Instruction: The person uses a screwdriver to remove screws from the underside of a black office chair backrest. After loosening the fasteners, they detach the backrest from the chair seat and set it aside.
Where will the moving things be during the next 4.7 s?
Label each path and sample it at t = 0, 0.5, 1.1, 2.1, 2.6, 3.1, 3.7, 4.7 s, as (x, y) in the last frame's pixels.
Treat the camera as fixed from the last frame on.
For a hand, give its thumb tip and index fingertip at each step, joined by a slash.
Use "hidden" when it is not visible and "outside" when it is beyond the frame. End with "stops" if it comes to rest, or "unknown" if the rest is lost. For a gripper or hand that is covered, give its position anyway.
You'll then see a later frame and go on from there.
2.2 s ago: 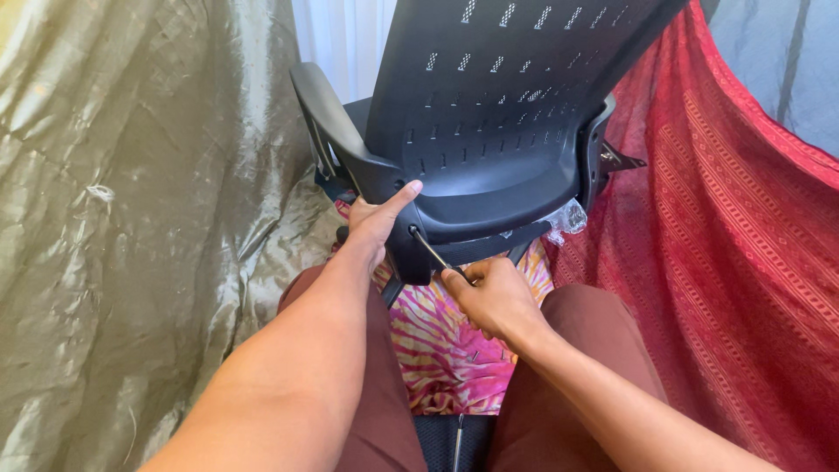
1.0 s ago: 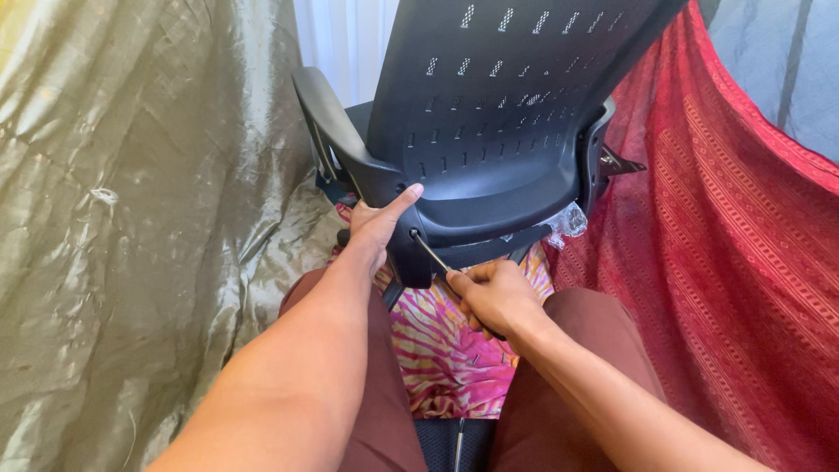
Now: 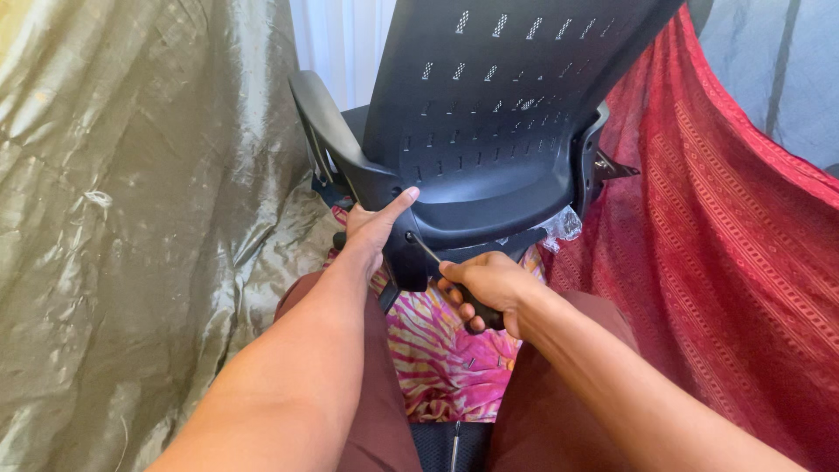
left hand: (414, 195)/(402, 195) (414, 194)/(402, 194) (414, 193)/(402, 194) (414, 192)/(400, 193) (413, 193)/(397, 191) (405, 187)/(370, 193) (408, 186)/(393, 191) (417, 193)/(405, 200)
right hand: (442, 263)/(445, 289) (442, 271)/(441, 297) (449, 265)/(437, 289) (446, 262)/(432, 288) (446, 291)/(456, 275) (454, 294)/(459, 275) (456, 290)/(446, 302) (469, 285)/(461, 299)

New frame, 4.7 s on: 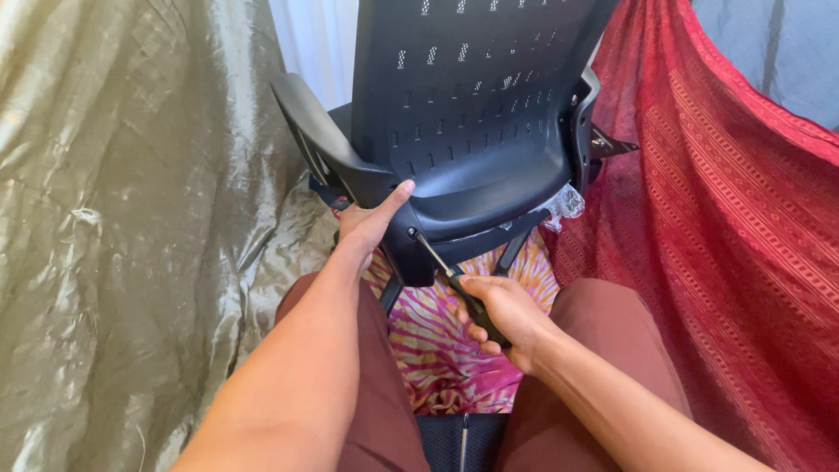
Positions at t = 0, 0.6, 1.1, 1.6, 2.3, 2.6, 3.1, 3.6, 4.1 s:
right hand: (465, 280)/(458, 295) (466, 278)/(458, 292) (467, 272)/(449, 290) (472, 274)/(453, 291) (455, 277)/(451, 296) (456, 272)/(454, 295) (459, 271)/(454, 291) (446, 281)/(461, 271) (463, 269)/(453, 289)

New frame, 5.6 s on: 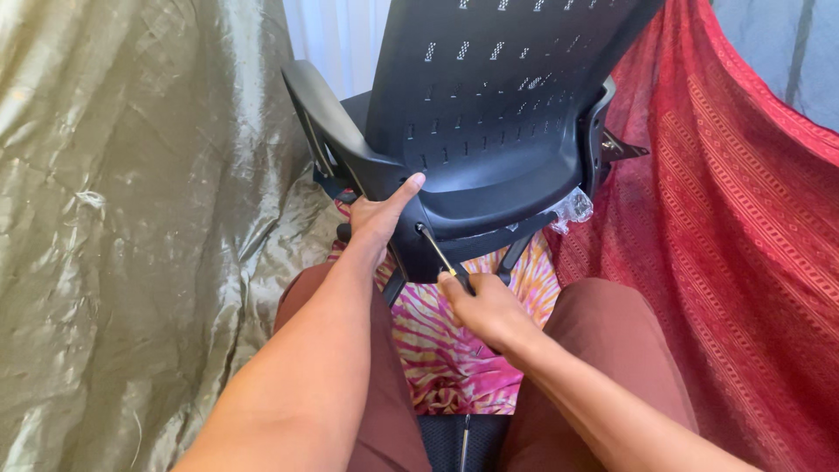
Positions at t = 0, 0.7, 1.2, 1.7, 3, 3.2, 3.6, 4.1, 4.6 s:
right hand: (440, 274)/(458, 309) (455, 280)/(472, 264) (469, 271)/(467, 263) (472, 272)/(472, 265) (457, 270)/(460, 264) (468, 268)/(453, 293) (450, 274)/(473, 282) (447, 261)/(454, 290) (453, 281)/(469, 268)

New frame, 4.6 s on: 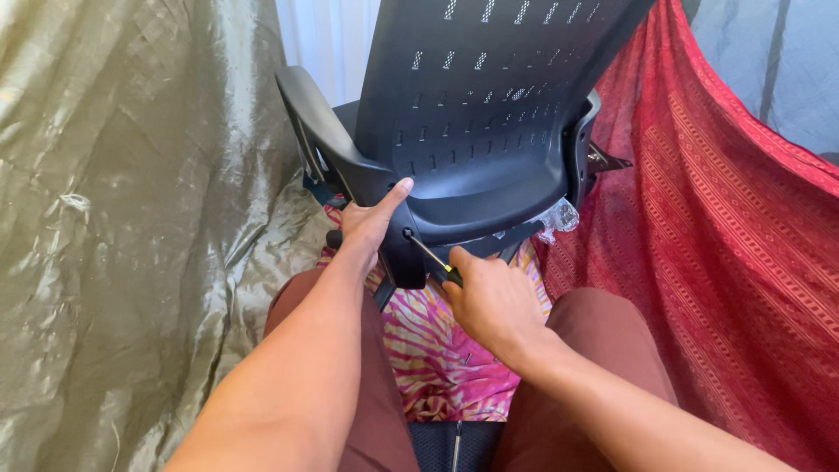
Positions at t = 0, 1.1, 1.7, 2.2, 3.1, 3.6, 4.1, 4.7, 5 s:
black-handled screwdriver: (455, 275) (454, 282) (464, 288) (463, 288) (463, 281) (468, 291) (468, 288) (468, 274) (464, 281)
right hand: (447, 284)/(463, 271) (440, 275)/(455, 311) (463, 268)/(445, 293) (467, 276)/(445, 301) (452, 288)/(455, 292) (467, 275)/(450, 301) (470, 271)/(447, 298) (462, 285)/(472, 279) (452, 262)/(452, 292)

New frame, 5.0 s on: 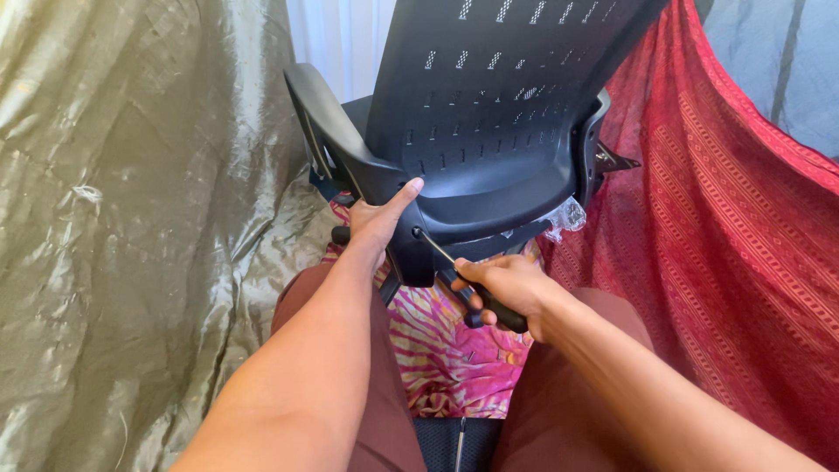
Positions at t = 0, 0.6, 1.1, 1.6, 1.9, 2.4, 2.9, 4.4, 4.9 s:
black-handled screwdriver: (471, 281) (469, 282) (468, 274) (468, 279) (472, 270) (467, 283) (464, 284) (472, 262) (448, 233)
right hand: (459, 261)/(458, 291) (462, 263)/(456, 293) (455, 282)/(478, 284) (455, 282)/(476, 279) (466, 267)/(487, 280) (458, 264)/(458, 292) (454, 272)/(464, 300) (455, 273)/(473, 264) (428, 241)/(435, 231)

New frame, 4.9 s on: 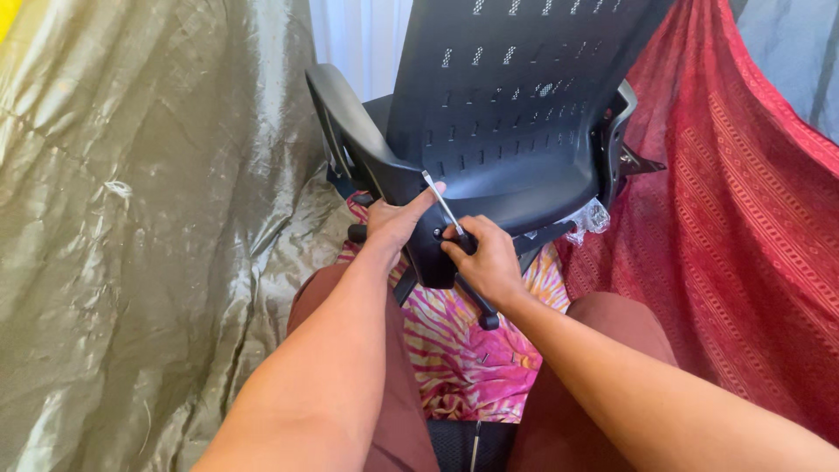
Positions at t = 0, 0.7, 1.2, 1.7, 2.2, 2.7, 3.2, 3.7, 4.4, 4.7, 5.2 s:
black-handled screwdriver: (463, 236) (459, 248) (531, 247) (558, 317) (615, 295) (535, 225) (526, 243) (520, 271) (530, 283) (539, 286) (549, 249)
black perforated chair backrest: (510, 83) (510, 83) (510, 83) (510, 83) (510, 83) (514, 83) (527, 93) (544, 110) (528, 117) (543, 108) (559, 44)
black office chair with armrests: (497, 241) (495, 246) (495, 249) (508, 247) (517, 247) (505, 234) (504, 246) (516, 269) stops
small metal screw: (438, 232) (439, 236) (506, 230) hidden hidden hidden hidden hidden hidden hidden hidden
left hand: (438, 192)/(424, 198) (438, 188)/(424, 195) (436, 187)/(418, 190) (433, 190)/(417, 196) (428, 189)/(417, 196) (424, 182)/(416, 193) (411, 188)/(404, 204) (394, 132)/(350, 112) (409, 85)/(341, 54) (411, 32)/(356, 41) outside
right hand: (443, 243)/(450, 233) (438, 252)/(452, 243) (511, 237)/(511, 233) (555, 297)/(559, 299) (602, 273)/(600, 286) (514, 189)/(521, 206) (504, 206)/(513, 226) (502, 228)/(511, 251) (509, 242)/(512, 262) (518, 250)/(529, 274) (520, 223)/(508, 251)

